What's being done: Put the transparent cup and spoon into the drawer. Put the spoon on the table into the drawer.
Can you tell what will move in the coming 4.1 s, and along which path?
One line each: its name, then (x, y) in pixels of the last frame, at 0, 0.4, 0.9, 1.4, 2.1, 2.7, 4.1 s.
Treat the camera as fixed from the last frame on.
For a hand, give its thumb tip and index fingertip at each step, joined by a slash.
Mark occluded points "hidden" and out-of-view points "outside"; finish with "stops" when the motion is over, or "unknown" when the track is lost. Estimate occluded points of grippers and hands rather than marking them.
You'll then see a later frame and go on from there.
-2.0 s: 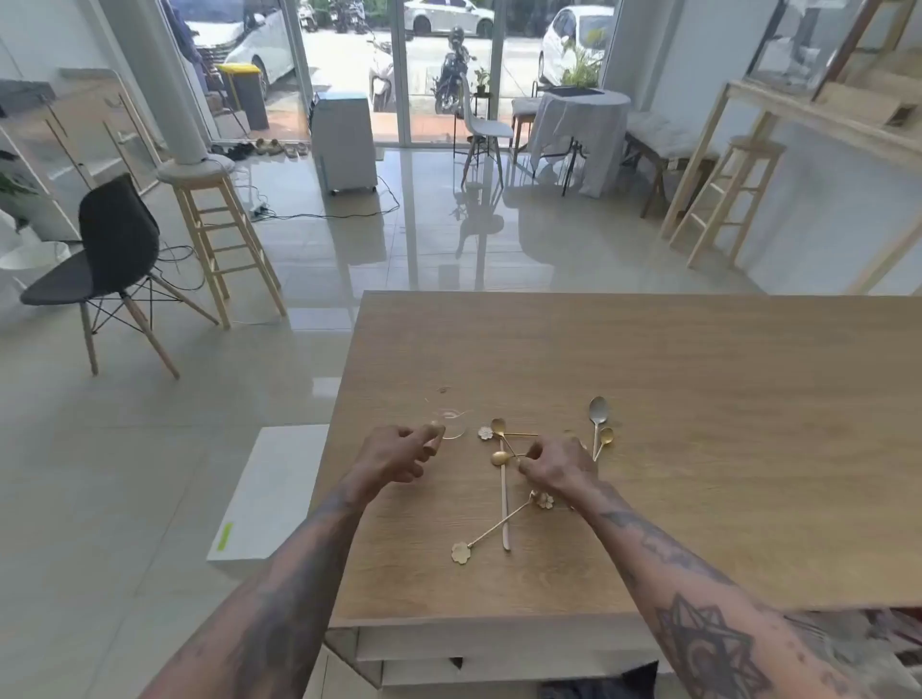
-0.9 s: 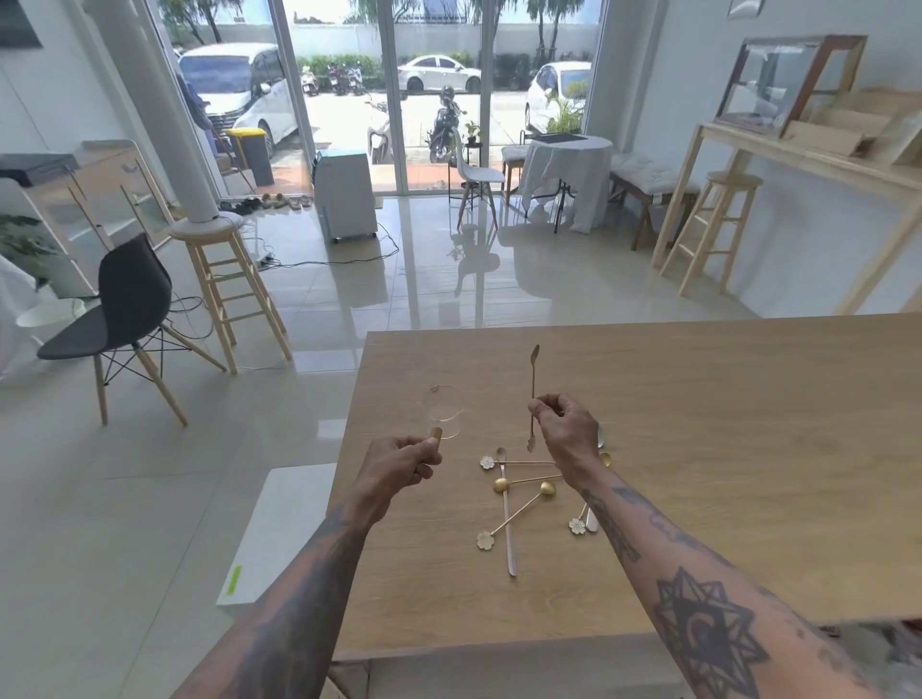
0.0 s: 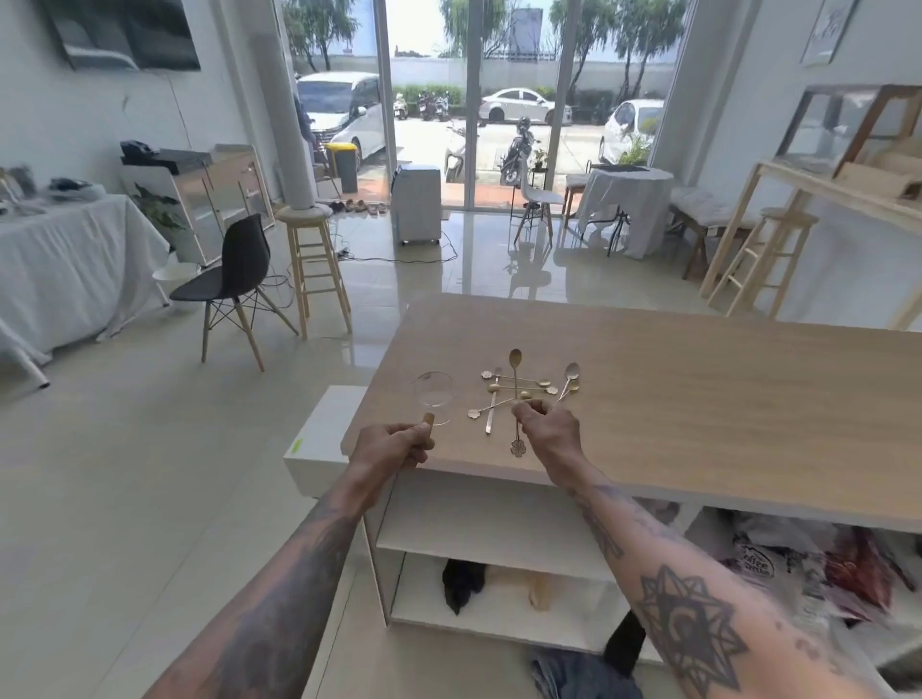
transparent cup with wooden handle: (434, 395) (395, 514) (407, 526) (415, 492) stops
gold spoon with flower handle: (516, 402) (473, 519) (461, 542) (450, 515) stops
left hand: (427, 428)/(432, 436) (390, 546)/(393, 558) (404, 555)/(404, 560) (417, 510)/(417, 519) (408, 519)/(408, 528) (395, 501)/(399, 511) (505, 377)/(509, 376)
right hand: (515, 402)/(515, 410) (475, 514)/(474, 524) (464, 547)/(463, 556) (454, 518)/(454, 524) (480, 525)/(477, 537) (622, 529)/(617, 544) (516, 390)/(518, 394)

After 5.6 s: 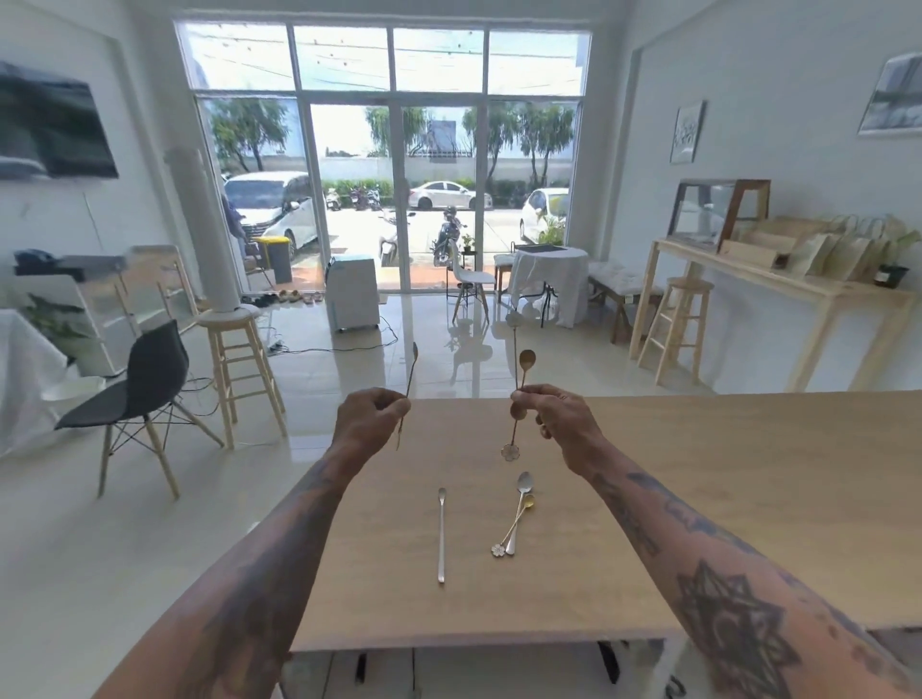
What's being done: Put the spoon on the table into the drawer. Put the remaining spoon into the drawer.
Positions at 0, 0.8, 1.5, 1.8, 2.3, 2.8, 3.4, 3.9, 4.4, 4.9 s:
gold spoon with flower handle: (408, 392) outside outside (392, 685) (393, 671) (394, 684) stops
pair of gold flower-handled spoons: (517, 392) outside outside (439, 687) (424, 662) (428, 677) stops
left hand: (407, 402)/(406, 401) outside outside (379, 691)/(370, 680) (385, 674)/(382, 668) outside (400, 634)/(403, 631) (445, 524)/(436, 537) (448, 525)/(442, 527) (449, 512)/(444, 516)
right hand: (516, 399)/(511, 405) outside outside (444, 685)/(449, 685) (430, 662)/(436, 666) (470, 684)/outside (603, 618)/(601, 639) (535, 518)/(536, 536) (518, 516)/(524, 523) (510, 508)/(514, 508)

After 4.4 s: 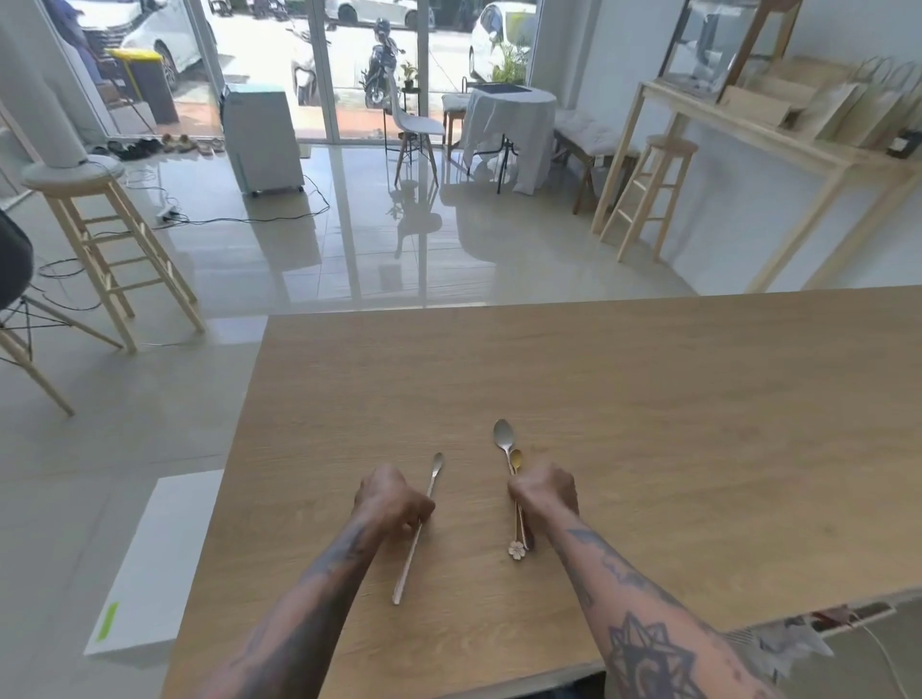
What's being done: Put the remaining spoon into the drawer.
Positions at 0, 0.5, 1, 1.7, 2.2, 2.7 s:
long thin silver spoon: (419, 527) (425, 508) (426, 504) outside outside (380, 649)
silver spoon and gold flower spoon pair: (514, 490) (514, 484) (507, 482) outside outside (426, 627)
left hand: (429, 511)/(421, 514) (431, 496)/(425, 505) (429, 492)/(430, 501) outside outside (380, 650)/(376, 654)
right hand: (522, 487)/(525, 489) (513, 481)/(523, 491) (498, 474)/(509, 488) outside outside (425, 632)/(421, 634)

